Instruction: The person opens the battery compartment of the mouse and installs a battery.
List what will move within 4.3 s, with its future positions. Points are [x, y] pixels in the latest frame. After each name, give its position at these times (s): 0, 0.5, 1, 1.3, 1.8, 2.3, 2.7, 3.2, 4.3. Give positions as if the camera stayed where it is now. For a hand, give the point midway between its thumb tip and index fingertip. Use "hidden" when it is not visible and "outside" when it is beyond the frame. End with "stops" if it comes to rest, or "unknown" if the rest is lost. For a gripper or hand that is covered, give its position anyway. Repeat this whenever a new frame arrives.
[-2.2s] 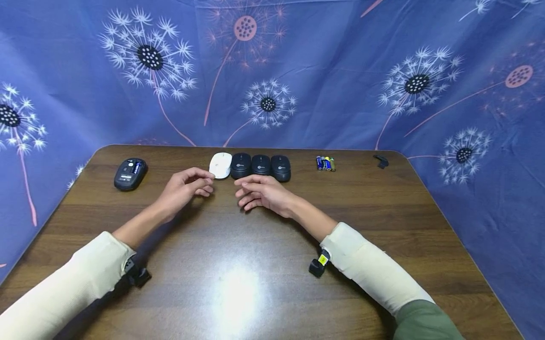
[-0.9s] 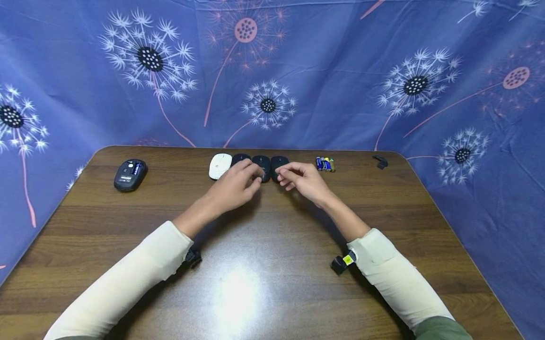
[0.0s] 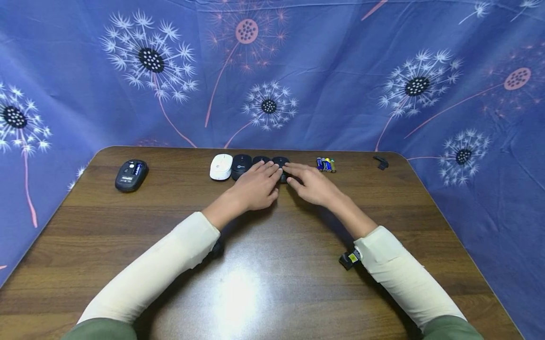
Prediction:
black wireless mouse: [281, 167] [281, 167] [283, 171] [284, 177] [284, 185] [284, 193] [284, 194] [284, 196] [278, 193]
left hand: [285, 180] [286, 181] [288, 187] [287, 192] [286, 202] [285, 211] [286, 209] [282, 199] [281, 196]
right hand: [290, 173] [292, 179] [292, 184] [293, 189] [294, 198] [294, 208] [294, 207] [297, 200] [288, 194]

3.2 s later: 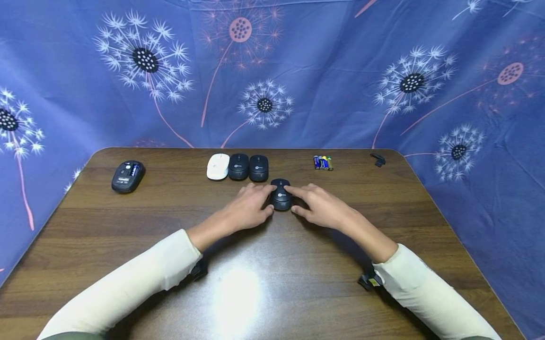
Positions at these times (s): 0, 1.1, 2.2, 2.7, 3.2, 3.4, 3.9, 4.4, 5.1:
black wireless mouse: [281, 195] [275, 192] [272, 198] [273, 203] [274, 204] [274, 204] [273, 205] [271, 207] [268, 204]
black battery cover: hidden hidden [275, 184] [275, 187] [276, 187] [276, 185] [278, 175] [291, 176] [326, 180]
left hand: [280, 198] [278, 194] [277, 185] [277, 190] [278, 191] [277, 191] [277, 194] [275, 194] [272, 191]
right hand: [294, 198] [284, 193] [285, 200] [278, 191] [278, 191] [279, 190] [282, 176] [295, 177] [331, 180]

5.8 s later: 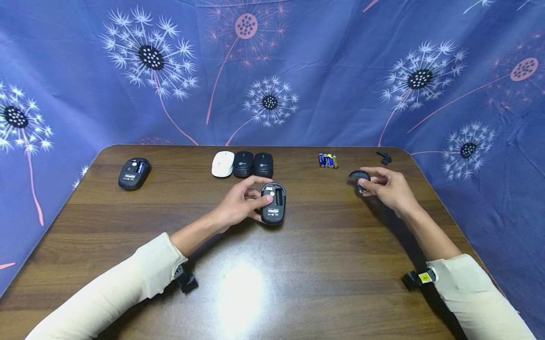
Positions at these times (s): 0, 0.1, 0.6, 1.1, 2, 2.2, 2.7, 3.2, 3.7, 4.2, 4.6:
black battery cover: [361, 177] [364, 176] [384, 171] [396, 170] stops
right hand: [367, 175] [371, 174] [391, 168] [406, 167] [411, 166] [411, 166] [411, 164] [402, 156] [376, 157] [352, 158] [343, 159]

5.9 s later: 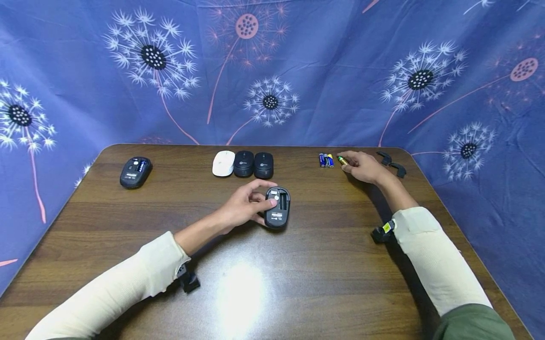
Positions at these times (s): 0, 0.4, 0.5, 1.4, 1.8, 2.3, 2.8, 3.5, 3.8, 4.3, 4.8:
green and yellow battery: [343, 161] [349, 159] [352, 157] [341, 171] [325, 175] [302, 184] [288, 184] [282, 193] stops
right hand: [346, 160] [352, 157] [355, 156] [345, 168] [328, 174] [305, 179] [291, 180] [284, 189] [285, 182] stops

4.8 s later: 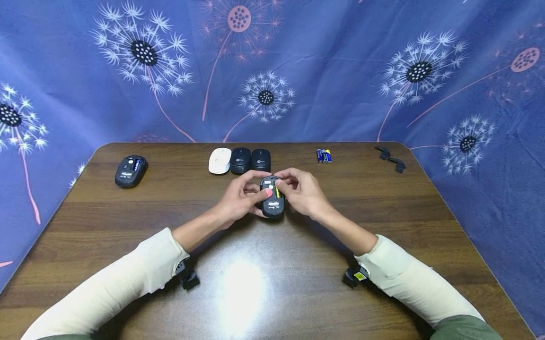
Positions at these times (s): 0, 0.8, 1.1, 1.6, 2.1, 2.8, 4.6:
black wireless mouse: [272, 196] [263, 199] [254, 200] [238, 201] [219, 203] [193, 208] [115, 207]
green and yellow battery: [278, 191] [268, 192] [258, 192] [242, 195] [224, 196] [198, 200] [122, 199]
left hand: [275, 184] [265, 187] [256, 189] [236, 192] [217, 194] [190, 198] [109, 198]
right hand: [280, 180] [269, 184] [263, 189] [247, 193] [230, 197] [204, 200] [129, 203]

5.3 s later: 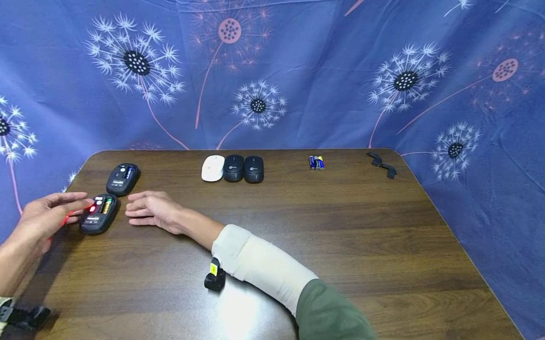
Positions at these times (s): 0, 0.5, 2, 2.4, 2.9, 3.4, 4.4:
left hand: [89, 198] [101, 191] [160, 184] [177, 186] [193, 184] [212, 181] [248, 181]
right hand: [127, 206] [152, 196] [198, 190] [215, 187] [229, 186] [239, 180] [260, 181]

